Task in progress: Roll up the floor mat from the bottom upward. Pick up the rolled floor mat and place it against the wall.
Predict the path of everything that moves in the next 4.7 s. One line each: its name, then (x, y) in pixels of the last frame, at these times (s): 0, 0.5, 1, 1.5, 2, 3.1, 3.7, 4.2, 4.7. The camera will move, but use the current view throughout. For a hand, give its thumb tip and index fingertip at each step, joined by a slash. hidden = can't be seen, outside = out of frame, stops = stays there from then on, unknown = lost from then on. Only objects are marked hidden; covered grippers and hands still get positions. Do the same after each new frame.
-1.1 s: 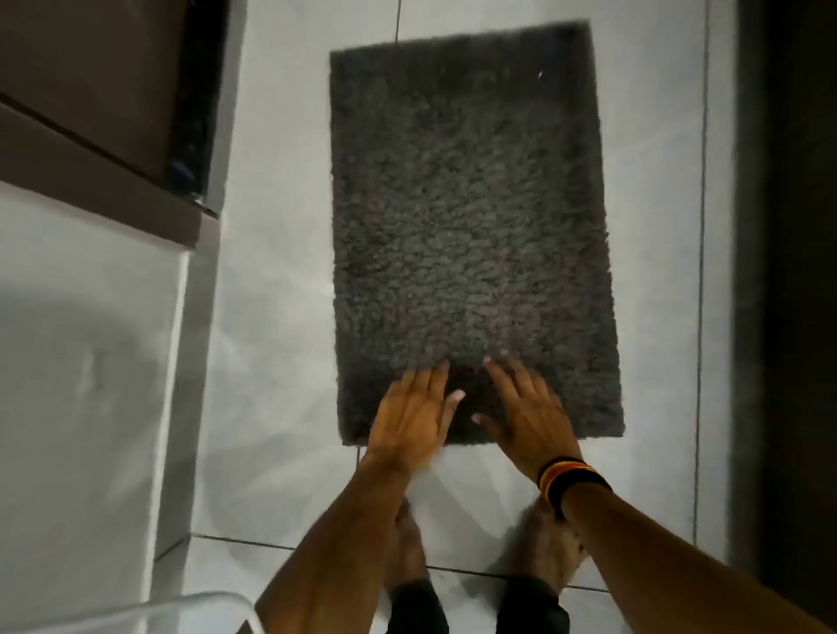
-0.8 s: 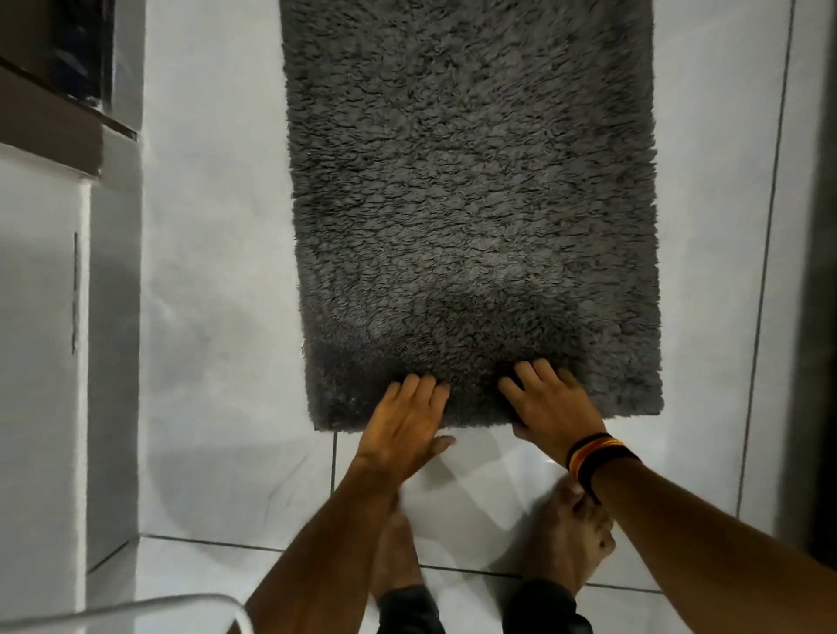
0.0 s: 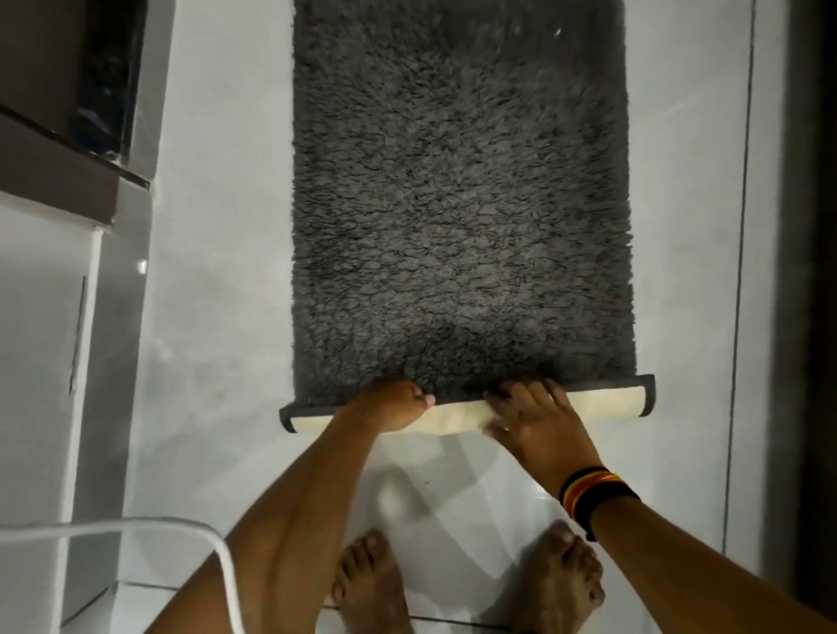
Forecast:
dark gray shaggy floor mat with cream backing: (462, 203) (462, 209) (458, 200) (460, 172) (464, 121) outside outside outside outside
left hand: (431, 393)/(416, 412) (425, 412)/(411, 400) (425, 376)/(404, 369) (445, 399)/(431, 338) (460, 295)/(443, 246) (441, 53)/outside outside outside unknown
right hand: (500, 428)/(502, 401) (496, 412)/(495, 393) (500, 396)/(501, 361) (499, 340)/(482, 321) (467, 282)/(486, 233) (487, 96)/(503, 22) outside/(564, 22) outside unknown

